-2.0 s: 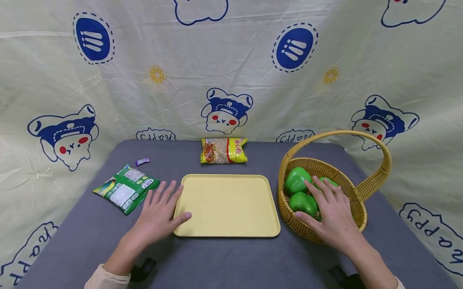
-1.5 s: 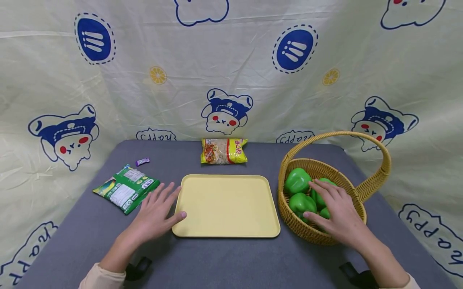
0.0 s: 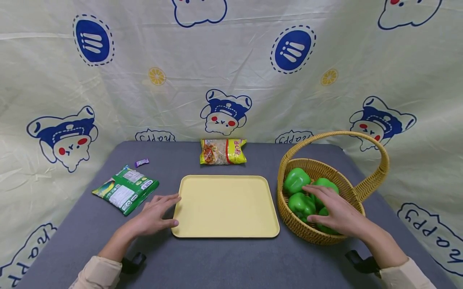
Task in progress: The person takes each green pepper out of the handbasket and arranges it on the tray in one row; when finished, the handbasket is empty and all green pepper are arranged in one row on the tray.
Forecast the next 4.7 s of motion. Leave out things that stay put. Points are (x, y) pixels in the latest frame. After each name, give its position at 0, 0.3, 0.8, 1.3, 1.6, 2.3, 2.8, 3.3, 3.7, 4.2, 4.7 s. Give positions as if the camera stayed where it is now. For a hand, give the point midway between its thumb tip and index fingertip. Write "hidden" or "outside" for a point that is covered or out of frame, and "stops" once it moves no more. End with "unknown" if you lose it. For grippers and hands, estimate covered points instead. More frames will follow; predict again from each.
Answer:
green bell pepper: (302, 206) (302, 206) (302, 206) (302, 206) (301, 207) (302, 207) (302, 206) (304, 203) (305, 199) (305, 195) (296, 194)
right hand: (311, 202) (309, 202) (308, 205) (306, 206) (306, 206) (307, 204) (309, 203) (311, 199) (314, 195) (315, 192) (306, 191)

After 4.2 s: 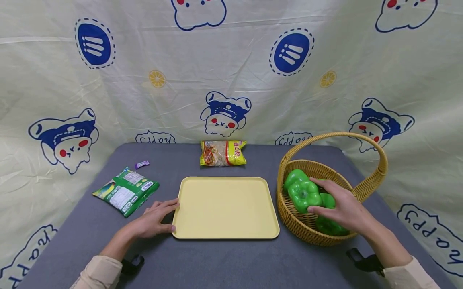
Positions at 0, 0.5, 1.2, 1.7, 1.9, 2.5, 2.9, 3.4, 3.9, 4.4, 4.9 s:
green bell pepper: (305, 196) (295, 194) (266, 194) (246, 196) (239, 197) (222, 201) (212, 203) (205, 206) (199, 206) (194, 206) (189, 207)
right hand: (315, 192) (306, 191) (277, 192) (257, 194) (250, 195) (233, 197) (224, 198) (215, 201) (209, 201) (205, 201) (202, 204)

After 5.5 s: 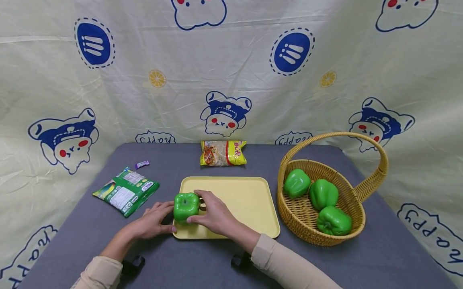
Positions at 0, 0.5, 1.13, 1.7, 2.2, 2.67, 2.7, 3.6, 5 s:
right hand: (200, 204) (207, 203) (231, 199) (259, 195) (286, 197) (309, 203) (310, 203) (329, 212) (329, 215)

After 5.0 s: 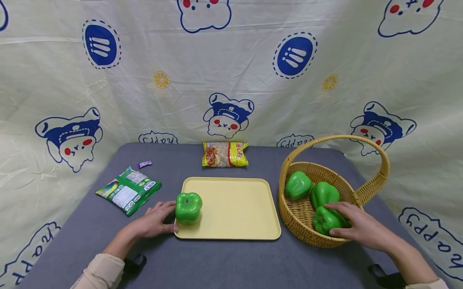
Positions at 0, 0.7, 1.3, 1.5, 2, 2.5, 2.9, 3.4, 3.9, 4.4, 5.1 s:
green bell pepper: (329, 221) (328, 218) (326, 210) (325, 208) (319, 201) (302, 197) (287, 194) (268, 194) (251, 193) (235, 197) (223, 203)
right hand: (331, 217) (330, 214) (332, 205) (332, 203) (327, 199) (313, 196) (299, 194) (281, 193) (263, 192) (248, 194) (235, 199)

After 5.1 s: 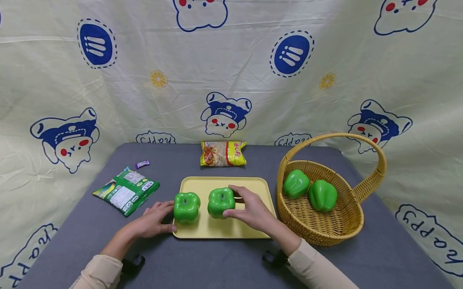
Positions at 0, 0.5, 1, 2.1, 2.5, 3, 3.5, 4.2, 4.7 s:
right hand: (233, 198) (229, 201) (227, 201) (226, 201) (230, 197) (243, 191) (263, 186) (296, 179) (312, 174)

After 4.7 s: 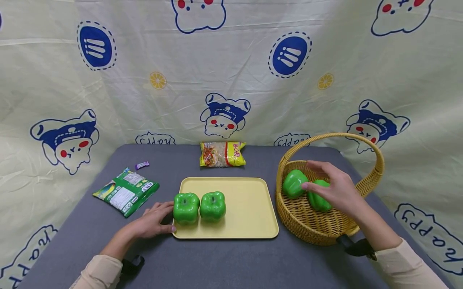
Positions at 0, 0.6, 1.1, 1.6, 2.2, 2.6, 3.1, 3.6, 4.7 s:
green bell pepper: (320, 196) (320, 196) (320, 196) (320, 196) (320, 196) (320, 196) (321, 195) (322, 193) (325, 182)
right hand: (311, 173) (322, 165) (320, 163) (320, 166) (319, 173) (319, 177) (320, 181) (319, 181) (325, 170)

